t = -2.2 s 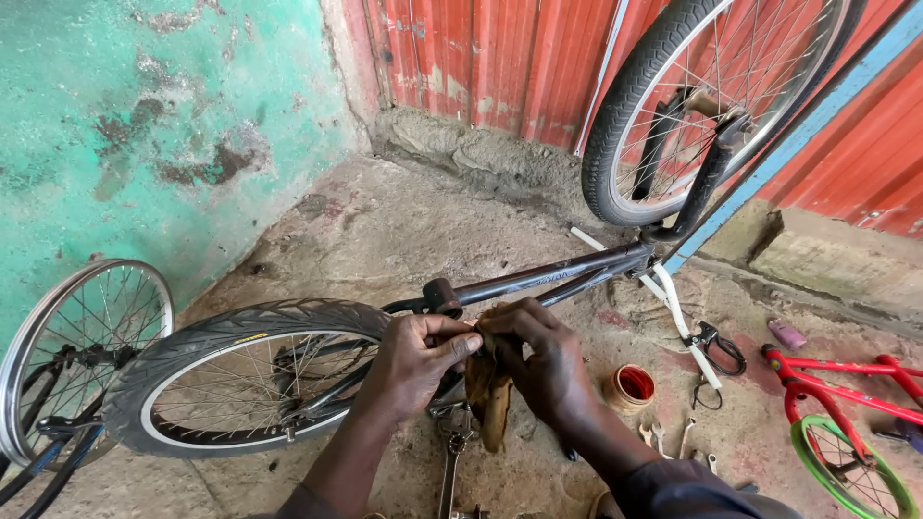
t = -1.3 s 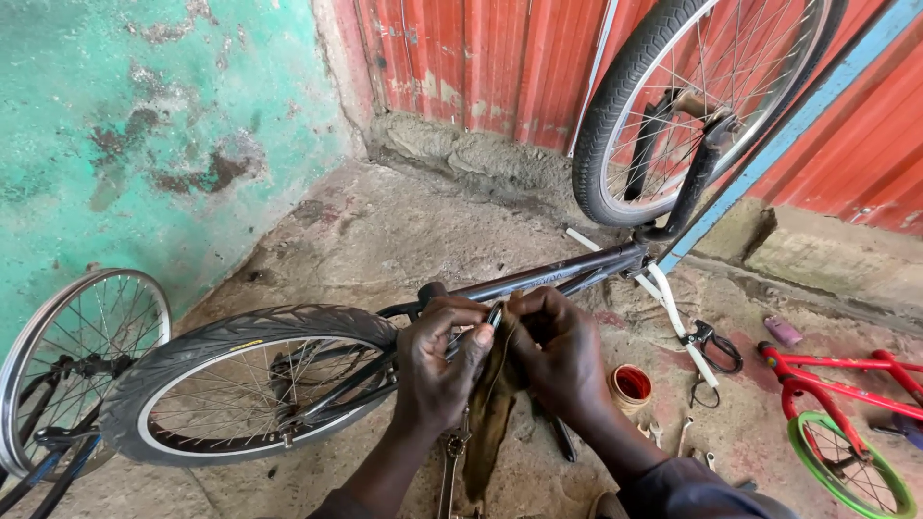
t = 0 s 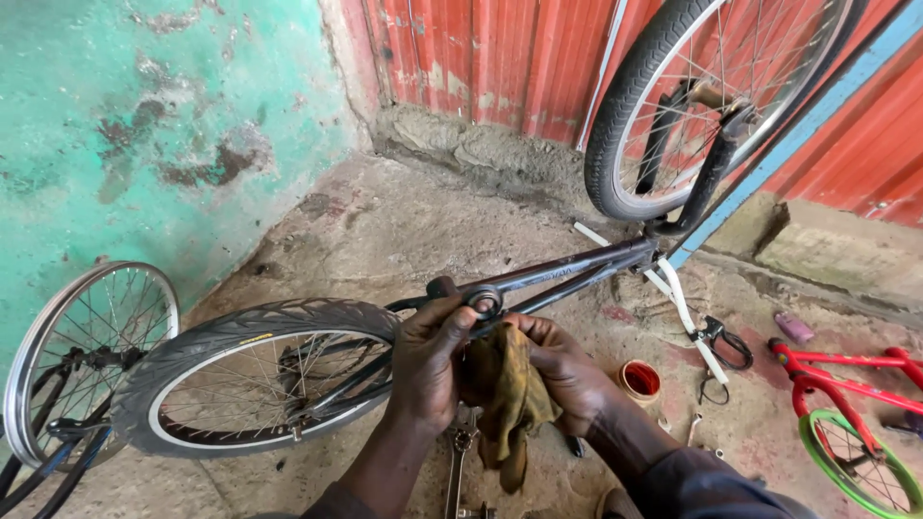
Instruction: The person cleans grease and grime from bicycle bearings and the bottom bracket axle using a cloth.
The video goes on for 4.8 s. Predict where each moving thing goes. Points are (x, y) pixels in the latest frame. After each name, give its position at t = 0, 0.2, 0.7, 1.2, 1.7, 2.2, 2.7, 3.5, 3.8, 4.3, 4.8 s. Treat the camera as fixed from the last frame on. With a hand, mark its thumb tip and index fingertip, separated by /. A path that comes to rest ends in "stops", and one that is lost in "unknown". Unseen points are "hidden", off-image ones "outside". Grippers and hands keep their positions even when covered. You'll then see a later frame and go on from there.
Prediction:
dirty brown cloth: (511, 396) (499, 360) (508, 367) (504, 367) (502, 374) (504, 362) (497, 387) (474, 340) (480, 348) (529, 378) (492, 383)
round metal bearing cone: (483, 303) (459, 296) (483, 307) (489, 302) (499, 307) (485, 320) (471, 333) (445, 305) (414, 292) (475, 318) (480, 318)
left hand: (472, 318)/(473, 300) (441, 309)/(451, 292) (469, 321)/(473, 301) (490, 329)/(483, 311) (499, 327)/(489, 322) (482, 341)/(483, 334) (459, 334)/(474, 331) (435, 307)/(450, 295) (403, 298)/(412, 296) (465, 338)/(476, 322) (483, 340)/(478, 320)
right hand: (505, 346)/(495, 339) (520, 328)/(506, 314) (519, 314)/(517, 308) (523, 316)/(506, 303) (513, 318)/(515, 316) (498, 334)/(488, 327) (549, 303)/(541, 300) (504, 338)/(498, 323) (538, 303)/(541, 315) (512, 316)/(508, 315) (500, 329)/(501, 327)

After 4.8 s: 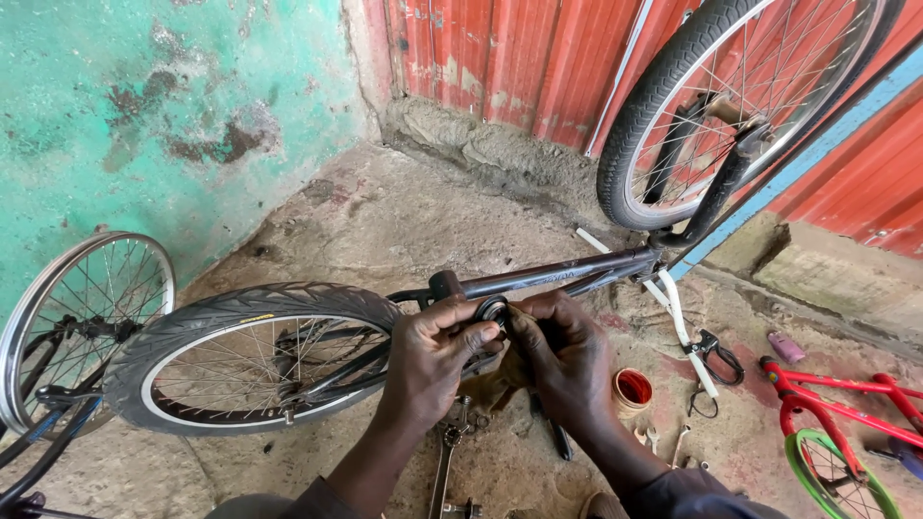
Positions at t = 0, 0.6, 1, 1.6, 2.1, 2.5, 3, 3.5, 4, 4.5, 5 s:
dirty brown cloth: (500, 378) (508, 396) (506, 375) (519, 378) (518, 373) (511, 383) (544, 360) (519, 349) (487, 369) (492, 370) (511, 337)
round metal bearing cone: (493, 313) (500, 314) (486, 323) (465, 334) hidden hidden hidden hidden hidden hidden hidden
left hand: (496, 334)/(491, 314) (506, 336)/(505, 312) (512, 348)/(519, 336) (448, 291)/(479, 317) (493, 309)/(497, 295) (473, 295)/(475, 295) (374, 289)/(368, 258) (426, 288)/(429, 279) (469, 316)/(476, 314) (499, 344)/(499, 343) (496, 315)/(479, 306)
right hand: (512, 325)/(514, 323) (513, 326)/(512, 321) (502, 332)/(491, 324) (542, 297)/(529, 288) (515, 320)/(505, 312) (517, 322)/(508, 300) (551, 291)/(546, 286) (534, 301)/(529, 298) (518, 318)/(516, 307) (516, 314)/(513, 323) (528, 316)/(518, 272)

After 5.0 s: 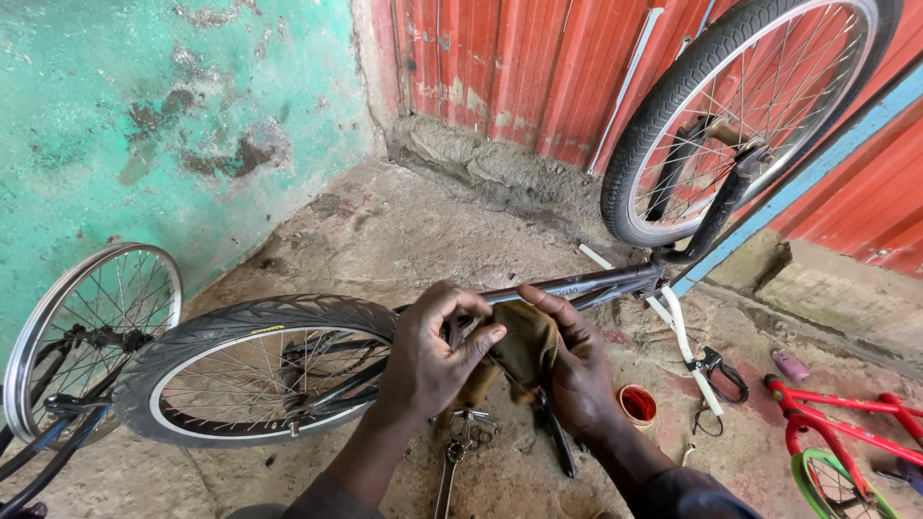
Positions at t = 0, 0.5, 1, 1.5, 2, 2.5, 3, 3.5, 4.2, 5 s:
dirty brown cloth: (516, 350) (507, 369) (510, 387) (508, 379) (500, 387) (492, 379) (490, 401) (492, 389) (498, 395) (472, 366)
left hand: (501, 329)/(485, 320) (495, 325)/(484, 329) (511, 343)/(497, 342) (508, 352)/(500, 347) (496, 342)/(495, 349) (500, 344)/(492, 353) (483, 330)/(485, 330) (484, 331)/(485, 332) (504, 356)/(497, 360) (474, 320)/(481, 320)
right hand: (532, 330)/(522, 287) (524, 333)/(514, 334) (521, 332)/(516, 341) (527, 336)/(523, 334) (545, 310)/(507, 327) (527, 327)/(510, 346) (489, 370)/(491, 349) (503, 354)/(497, 345) (524, 333)/(521, 341) (518, 339)/(523, 365)

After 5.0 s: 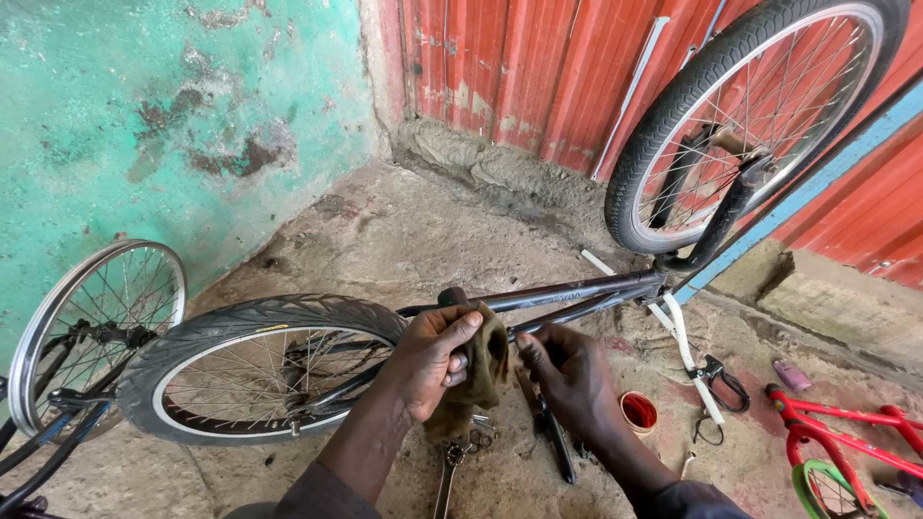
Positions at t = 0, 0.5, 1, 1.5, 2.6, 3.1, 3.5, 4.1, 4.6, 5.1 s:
dirty brown cloth: (475, 368) (477, 364) (466, 392) (484, 396) (472, 379) (472, 363) (475, 353) (463, 354) (467, 365) (499, 385)
left hand: (477, 322)/(483, 322) (460, 314)/(462, 314) (492, 341)/(483, 336) (483, 349)/(484, 333) (475, 319)/(480, 328) (459, 309)/(467, 310) (441, 296)/(450, 297) (431, 292)/(444, 300) (454, 306)/(456, 298) (481, 325)/(479, 319)
right hand: (520, 341)/(525, 368) (515, 351)/(515, 366) (492, 353)/(485, 340) (495, 357)/(488, 355) (512, 355)/(511, 354) (500, 354)/(501, 347) (516, 356)/(532, 358) (502, 375)/(510, 389) (492, 409)/(504, 421) (515, 348)/(514, 351)

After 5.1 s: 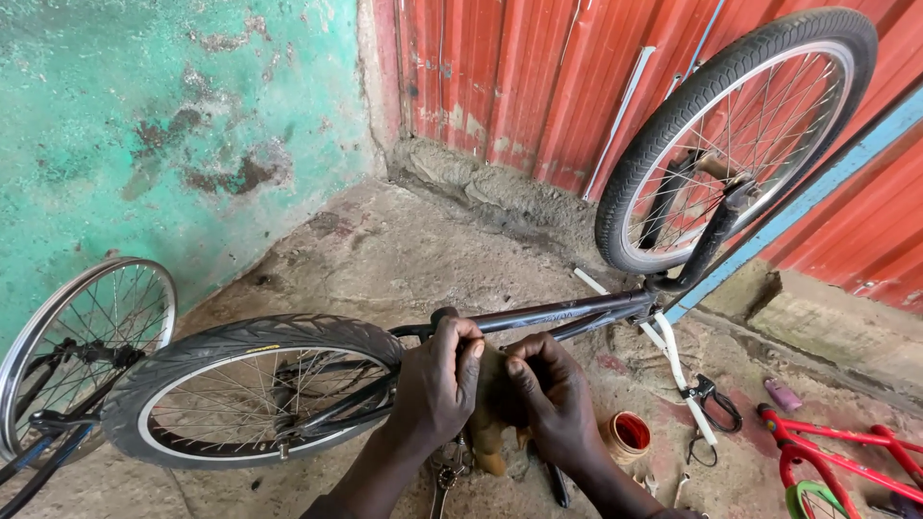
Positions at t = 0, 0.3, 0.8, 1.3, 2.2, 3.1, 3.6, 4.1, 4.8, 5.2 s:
dirty brown cloth: (493, 404) (490, 403) (490, 396) (524, 403) (510, 434) (536, 406) (531, 410) (522, 413) (511, 429) (532, 420)
round metal bearing cone: hidden hidden hidden (463, 356) (483, 343) (509, 348) (515, 357) hidden hidden (491, 351)
left hand: (477, 343)/(474, 337) (490, 344)/(490, 349) (487, 343)/(482, 357) (448, 356)/(450, 333) (493, 358)/(494, 332) (500, 360)/(511, 325) (507, 362)/(513, 338) (508, 357)/(504, 346) (502, 350)/(489, 361) (480, 366)/(494, 331)
right hand: (510, 366)/(509, 369) (506, 366)/(516, 369) (501, 382)/(501, 385) (528, 351)/(525, 350) (492, 374)/(498, 374) (520, 368)/(533, 343) (537, 354)/(532, 344) (531, 351)/(524, 354) (508, 368)/(508, 365) (513, 360)/(512, 353)

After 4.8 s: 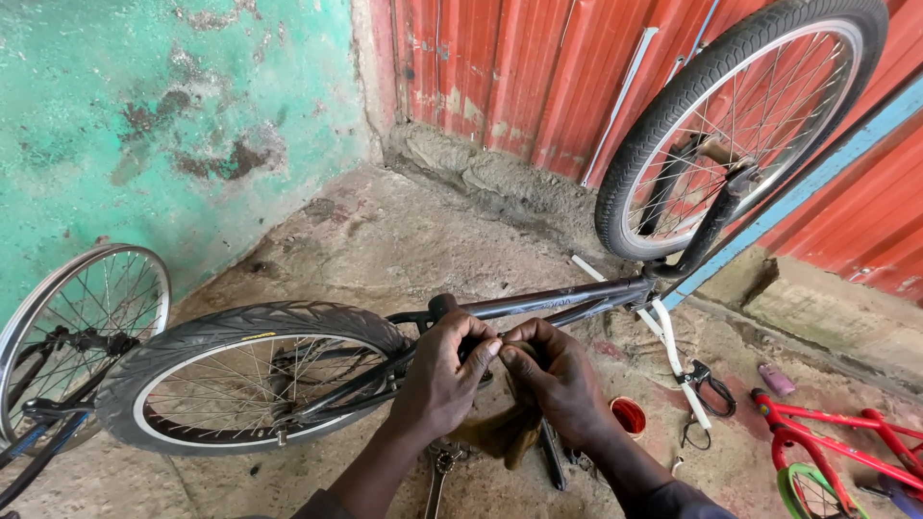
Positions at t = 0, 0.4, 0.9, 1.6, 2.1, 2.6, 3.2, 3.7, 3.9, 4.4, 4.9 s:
dirty brown cloth: (509, 418) (530, 409) (514, 401) (517, 400) (534, 409) (515, 403) (530, 404) (527, 425) (533, 424) (538, 407) (531, 407)
round metal bearing cone: hidden (488, 340) (498, 339) (503, 340) (508, 347) (506, 349) (515, 362) (520, 364) (524, 359) (516, 361) (504, 343)
left hand: (500, 339)/(486, 350) (477, 355)/(491, 320) (490, 359)/(491, 313) (503, 370)/(457, 320) (515, 377)/(506, 332) (514, 378)/(505, 338) (515, 381)/(513, 352) (522, 389)/(525, 358) (515, 371)/(533, 348) (490, 361)/(530, 343) (492, 357)/(511, 315)
right hand: (505, 357)/(505, 354) (511, 348)/(510, 341) (511, 357)/(512, 347) (512, 355)/(515, 349) (508, 356)/(515, 352) (515, 359)/(514, 353) (521, 355)/(518, 346) (523, 350)/(532, 355) (543, 331)/(530, 335) (563, 337)/(547, 326) (527, 359)/(536, 348)

